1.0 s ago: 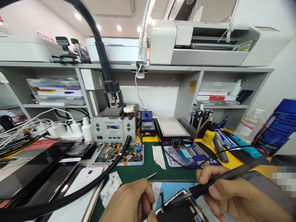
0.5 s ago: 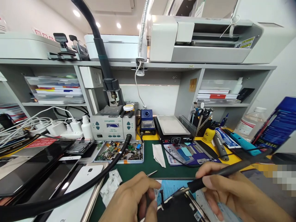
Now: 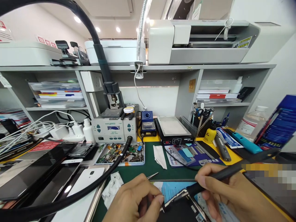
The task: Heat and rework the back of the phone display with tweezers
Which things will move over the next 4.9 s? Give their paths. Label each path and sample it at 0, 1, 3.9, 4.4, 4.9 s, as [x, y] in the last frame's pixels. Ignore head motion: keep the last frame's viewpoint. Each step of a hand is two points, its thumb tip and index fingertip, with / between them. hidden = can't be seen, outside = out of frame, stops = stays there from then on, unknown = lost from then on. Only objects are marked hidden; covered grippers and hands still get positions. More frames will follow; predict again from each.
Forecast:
black soldering iron: [220, 177] [218, 180] [222, 184] [223, 183] [222, 179]
right hand: [195, 172]/[202, 189] [189, 178]/[197, 191] [194, 185]/[200, 198] [195, 184]/[201, 199] [194, 178]/[199, 192]

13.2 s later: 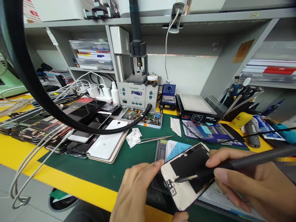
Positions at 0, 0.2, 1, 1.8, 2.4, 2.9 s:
black soldering iron: [234, 166] [235, 167] [238, 166] [241, 165] stops
right hand: [207, 164]/[207, 168] [212, 163]/[211, 170] [211, 165]/[210, 170] [213, 170]/[209, 172] [206, 172]/[206, 171] [207, 168]/[207, 170]

